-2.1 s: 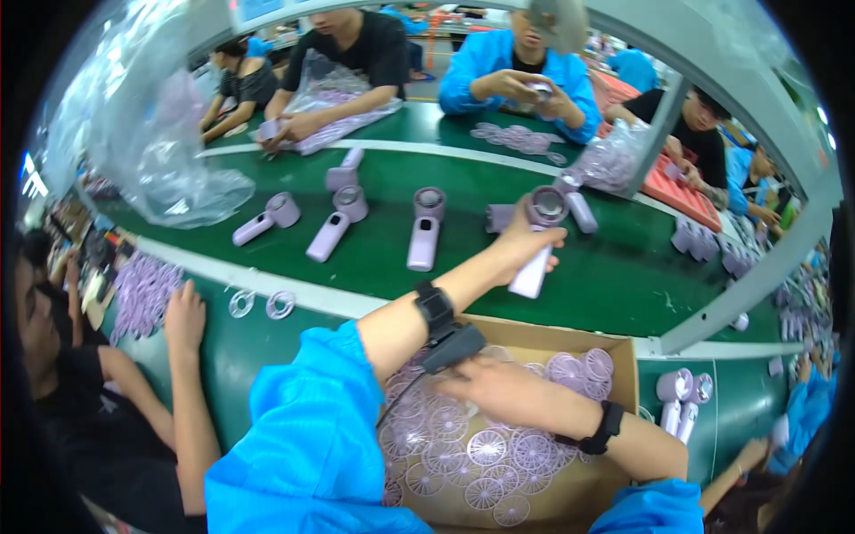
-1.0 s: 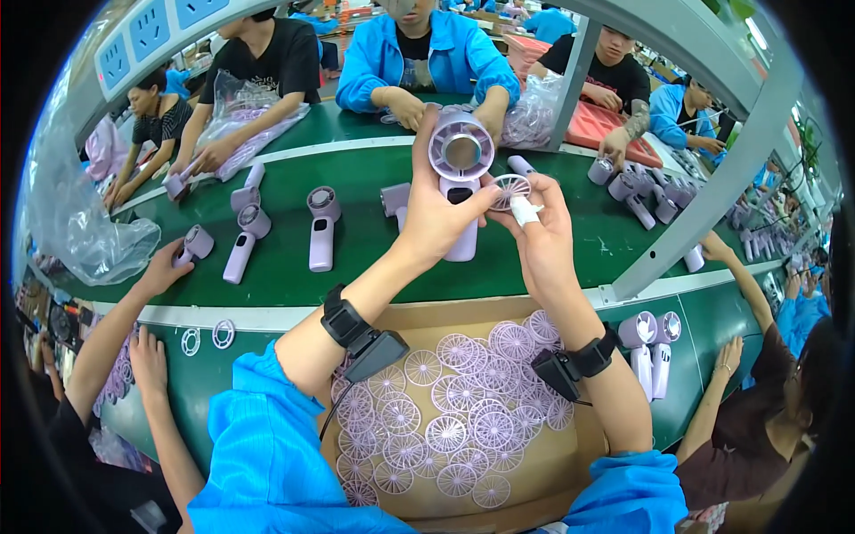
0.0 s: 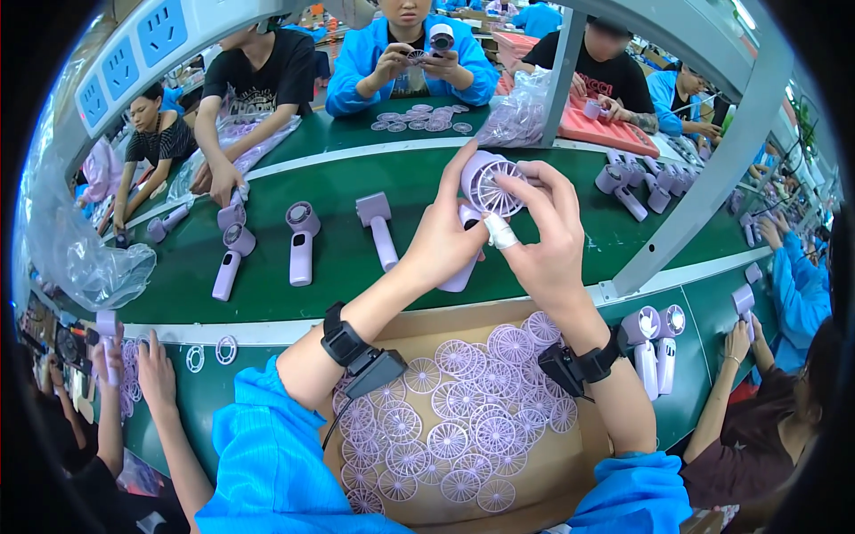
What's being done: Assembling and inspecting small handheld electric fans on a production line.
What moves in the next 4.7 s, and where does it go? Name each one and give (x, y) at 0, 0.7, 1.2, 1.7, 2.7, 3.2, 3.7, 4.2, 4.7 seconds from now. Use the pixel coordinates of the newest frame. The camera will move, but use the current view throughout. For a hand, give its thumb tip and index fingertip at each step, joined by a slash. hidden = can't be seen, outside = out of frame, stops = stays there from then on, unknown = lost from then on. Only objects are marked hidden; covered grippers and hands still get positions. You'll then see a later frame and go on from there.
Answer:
lilac handheld fan: (474, 216) (472, 219) (478, 222) (477, 228) (486, 234) (496, 240) (402, 191) (374, 198) (374, 198)
lilac handheld fan: (466, 174) (466, 174) (466, 174) (466, 174) (466, 174) (466, 174) (466, 174) (490, 178) (444, 200)
round lilac spoked fan grille: (501, 188) (509, 189) (502, 189) (499, 192) (500, 199) (510, 211) (398, 177) (373, 183) (373, 183)
left hand: (493, 222)/(468, 142) (453, 168)/(502, 216) (451, 169)/(504, 230) (453, 172)/(500, 237) (469, 180)/(499, 238) (493, 207)/(502, 183) (448, 234)/(438, 216) (459, 217)/(432, 180) (462, 188)/(415, 159)
right hand: (498, 219)/(507, 177) (500, 220)/(513, 177) (502, 223)/(507, 183) (502, 227)/(500, 192) (495, 211)/(502, 166) (526, 196)/(515, 177) (485, 191)/(482, 173) (479, 166)/(471, 166) (448, 380)/(418, 368)

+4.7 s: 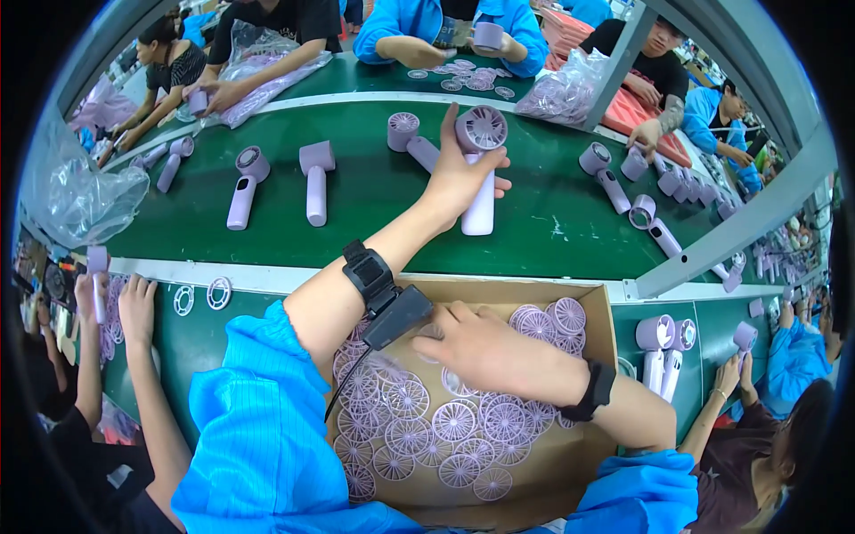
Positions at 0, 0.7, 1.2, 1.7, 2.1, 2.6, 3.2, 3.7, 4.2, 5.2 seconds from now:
lilac handheld fan: (480, 163) (477, 175) (482, 177) (486, 170) (496, 181) (499, 181) (514, 163) (522, 158) (500, 152) (410, 159)
lilac handheld fan: (655, 224) (655, 224) (655, 224) (655, 224) (655, 224) (655, 224) (655, 224) (655, 224) (655, 224) (639, 241)
round lilac spoked fan grille: hidden hidden hidden (497, 310) (468, 320) (454, 343) (560, 178) (570, 186) (561, 186) hidden
left hand: (503, 154)/(454, 114) (502, 165)/(464, 123) (508, 167)/(472, 125) (514, 165)/(477, 123) (529, 175)/(499, 135) (530, 174)/(503, 138) (548, 171)/(497, 85) (558, 184)/(503, 83) (534, 164)/(499, 97) (621, 222)/(608, 216)
right hand: (456, 357)/(426, 340) (454, 356)/(422, 344) (464, 376)/(429, 376) (488, 281)/(468, 272) (496, 299)/(473, 286) (482, 331)/(474, 326) (545, 200)/(532, 188) (570, 192)/(563, 169) (583, 196)/(548, 164) (467, 240)/(465, 214)

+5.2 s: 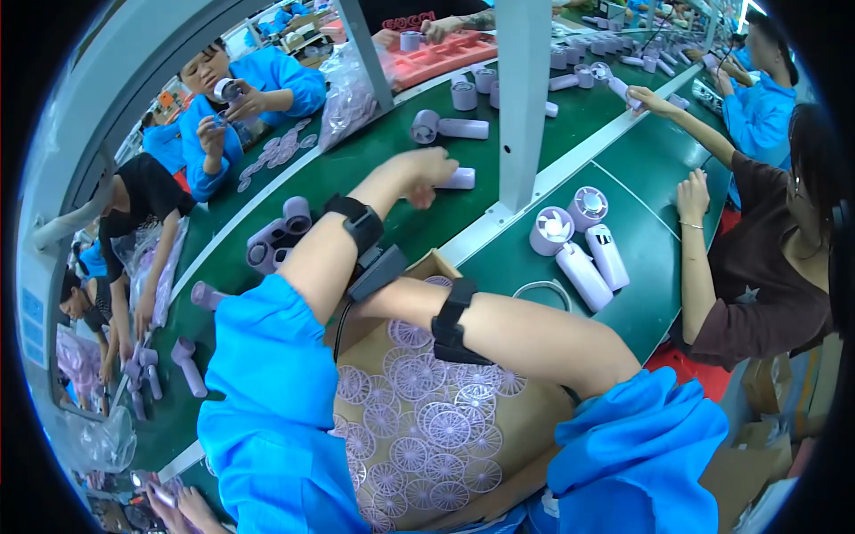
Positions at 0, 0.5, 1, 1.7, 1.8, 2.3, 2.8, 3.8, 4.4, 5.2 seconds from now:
lilac handheld fan: (448, 178) (410, 182) (227, 281) (207, 336) (202, 340) (194, 355) (213, 340) (252, 291) (214, 343) (214, 343)
lilac handheld fan: hidden hidden hidden hidden hidden hidden hidden hidden (465, 136) (284, 248)
round lilac spoked fan grille: hidden hidden (323, 199) (298, 229) (298, 230) (295, 223) (353, 231) hidden hidden hidden
left hand: (445, 165)/(440, 165) (422, 184)/(409, 181) (275, 215)/(259, 198) (318, 257)/(271, 203) (318, 256)/(273, 203) (318, 248)/(282, 200) (314, 243)/(309, 198) (335, 265)/(322, 248) (345, 254)/(329, 234) (286, 227)/(253, 212)
right hand: (310, 308)/(297, 290) (307, 321)/(289, 300) (318, 224)/(319, 187) (317, 253)/(291, 233) (319, 252)/(291, 235) (318, 232)/(288, 220) (341, 184)/(332, 169) (420, 130)/(432, 123) (444, 148)/(462, 138) (425, 350)/(395, 363)

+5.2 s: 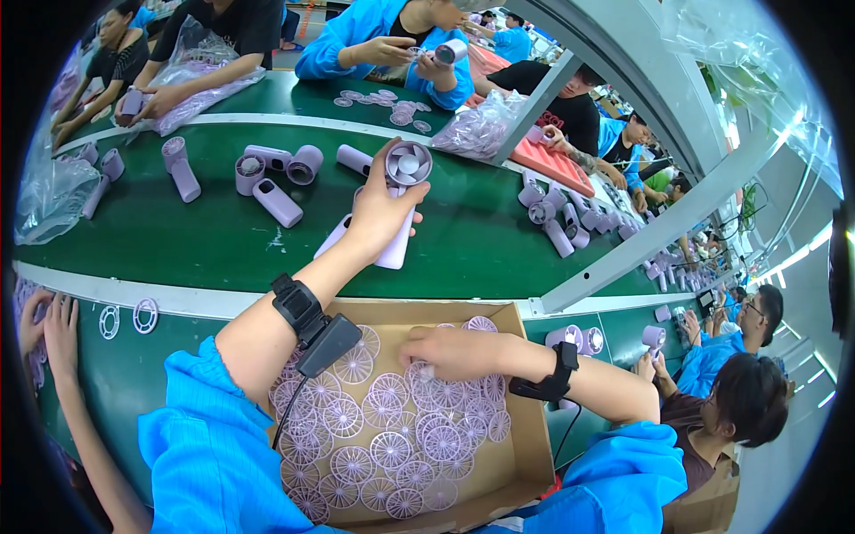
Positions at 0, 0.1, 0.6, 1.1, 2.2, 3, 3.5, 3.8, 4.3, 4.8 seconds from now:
lilac handheld fan: (401, 200) (406, 203) (411, 188) (424, 182) (448, 219) (460, 222) (476, 231) (444, 210) (373, 208) (373, 208)
lilac handheld fan: (552, 228) (552, 228) (552, 228) (552, 228) (552, 228) (552, 228) (552, 228) (552, 228) (500, 191) (452, 181)
round lilac spoked fan grille: hidden hidden (441, 223) (449, 190) (450, 190) (451, 185) (462, 201) (427, 191) hidden hidden
left hand: (430, 190)/(400, 148) (433, 194)/(405, 149) (428, 180)/(387, 137) (449, 195)/(405, 127) (445, 222)/(434, 157) (454, 220)/(448, 166) (451, 202)/(458, 174) (427, 225)/(433, 197) (442, 238)/(439, 217) (434, 181)/(406, 165)
right hand: (438, 367)/(403, 362) (442, 366)/(409, 366) (446, 247)/(433, 238) (452, 206)/(461, 186) (449, 220)/(458, 183) (449, 205)/(463, 171) (481, 194)/(466, 178) (479, 197)/(480, 192) (496, 204)/(481, 213) (484, 349)/(458, 315)

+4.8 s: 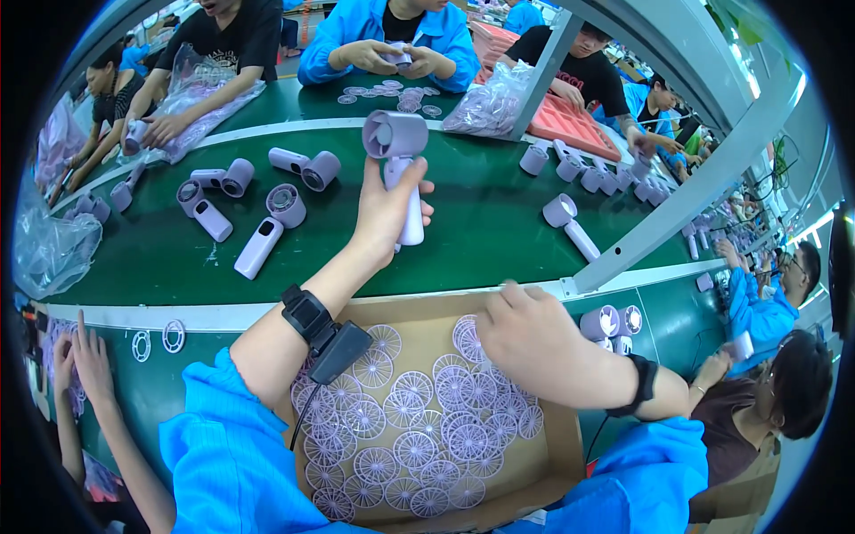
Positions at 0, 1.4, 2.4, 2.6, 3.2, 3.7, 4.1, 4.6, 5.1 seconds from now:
lilac handheld fan: (399, 171) (453, 179) (494, 209) (490, 210) (471, 217) (579, 222) (463, 197) (426, 192) (426, 192)
lilac handheld fan: (570, 226) (570, 226) (570, 226) (570, 226) (570, 226) (570, 226) (535, 229) (482, 187) (451, 206)
round lilac spoked fan grille: hidden (471, 187) (468, 178) (467, 179) (467, 183) (472, 183) (414, 181) hidden hidden
left hand: (427, 165)/(400, 152) (460, 191)/(411, 109) (461, 209)/(444, 139) (462, 213)/(447, 142) (464, 226)/(455, 155) (468, 196)/(461, 151) (427, 216)/(427, 169) (460, 212)/(444, 192) (458, 194)/(413, 154)
right hand: (502, 340)/(471, 306) (472, 186)/(462, 171) (465, 210)/(471, 173) (464, 209)/(468, 175) (474, 206)/(470, 180) (486, 193)/(482, 158) (500, 200)/(496, 192) (487, 219)/(486, 208) (519, 336)/(497, 327)

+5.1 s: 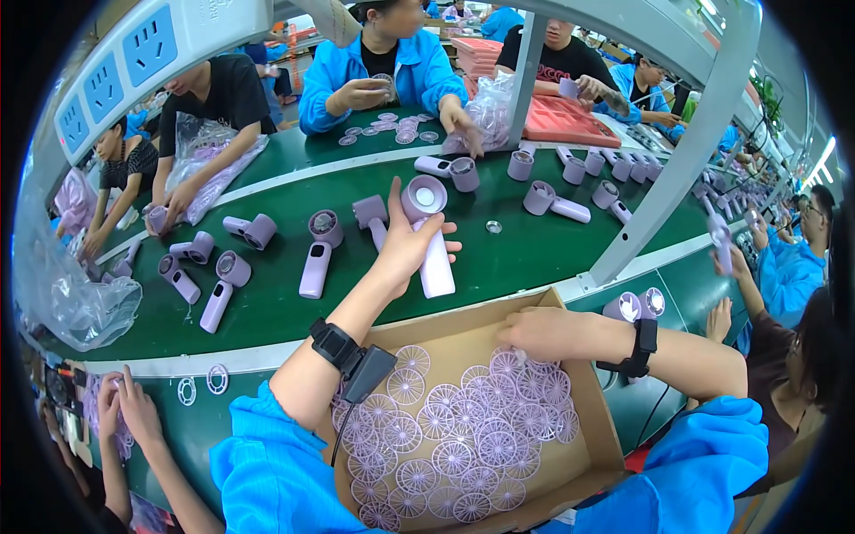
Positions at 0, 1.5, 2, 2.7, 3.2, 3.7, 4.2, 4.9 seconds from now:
lilac handheld fan: (430, 231) (438, 204) (434, 205) (467, 233) (468, 233) (470, 237) (468, 243) (463, 242)
left hand: (441, 217)/(396, 186) (472, 210)/(403, 147) (466, 205)/(399, 149) (481, 229)/(437, 169) (488, 235)/(445, 168) (488, 236)/(452, 173) (482, 232)/(462, 182) (460, 204)/(461, 186)
right hand: (533, 348)/(510, 343) (481, 210)/(473, 191) (494, 206)/(474, 189) (472, 228)/(478, 195) (476, 235)/(481, 200) (481, 235)/(479, 201) (484, 218)/(475, 186) (485, 204)/(472, 189)

